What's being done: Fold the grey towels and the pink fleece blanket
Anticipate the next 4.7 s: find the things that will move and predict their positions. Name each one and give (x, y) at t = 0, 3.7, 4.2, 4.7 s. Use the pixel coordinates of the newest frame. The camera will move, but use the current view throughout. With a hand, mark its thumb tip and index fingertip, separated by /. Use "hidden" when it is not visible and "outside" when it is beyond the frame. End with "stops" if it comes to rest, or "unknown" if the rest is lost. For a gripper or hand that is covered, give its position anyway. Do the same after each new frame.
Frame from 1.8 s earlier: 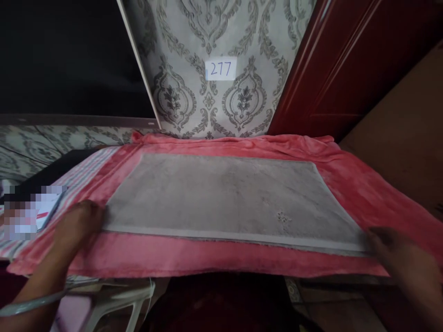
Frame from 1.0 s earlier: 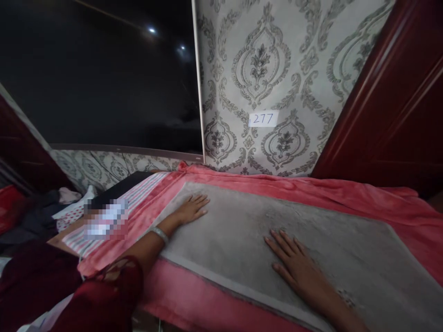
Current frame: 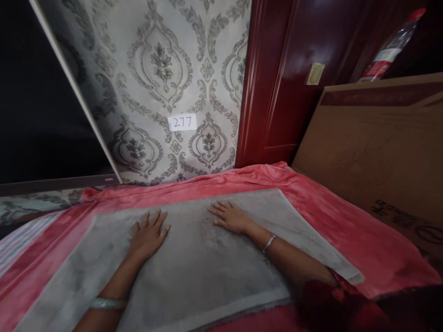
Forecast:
left hand: (166, 225)/(165, 213) (117, 242)/(114, 231) (69, 308)/(71, 281) (90, 314)/(96, 286)

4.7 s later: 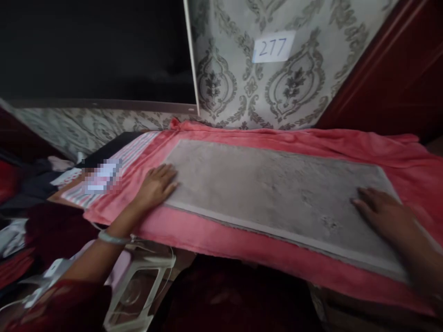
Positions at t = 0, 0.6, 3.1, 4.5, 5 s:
left hand: (178, 184)/(179, 174) (238, 220)/(245, 214) (267, 194)/(280, 185) (221, 150)/(218, 144) (187, 143)/(184, 139)

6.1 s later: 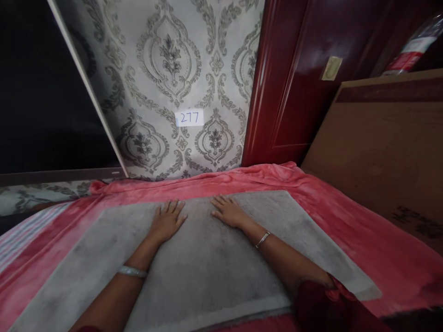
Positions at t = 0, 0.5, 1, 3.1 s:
right hand: (211, 212)/(210, 201) (276, 198)/(277, 191) (275, 199)/(277, 193) unknown

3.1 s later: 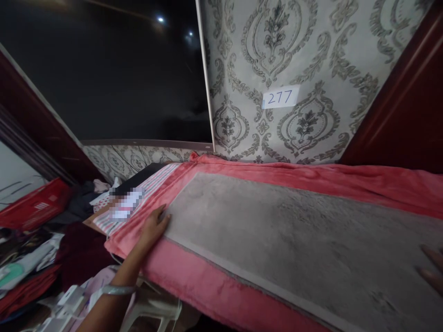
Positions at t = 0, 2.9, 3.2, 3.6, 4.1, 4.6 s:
grey towel: (298, 240) (314, 246) (325, 251) (316, 249) (319, 251) (314, 247)
left hand: (168, 214)/(166, 205) (166, 209)/(170, 202) (196, 187)/(198, 188) (295, 278)/(309, 254) (282, 257)/(301, 241) (287, 267)/(310, 253)

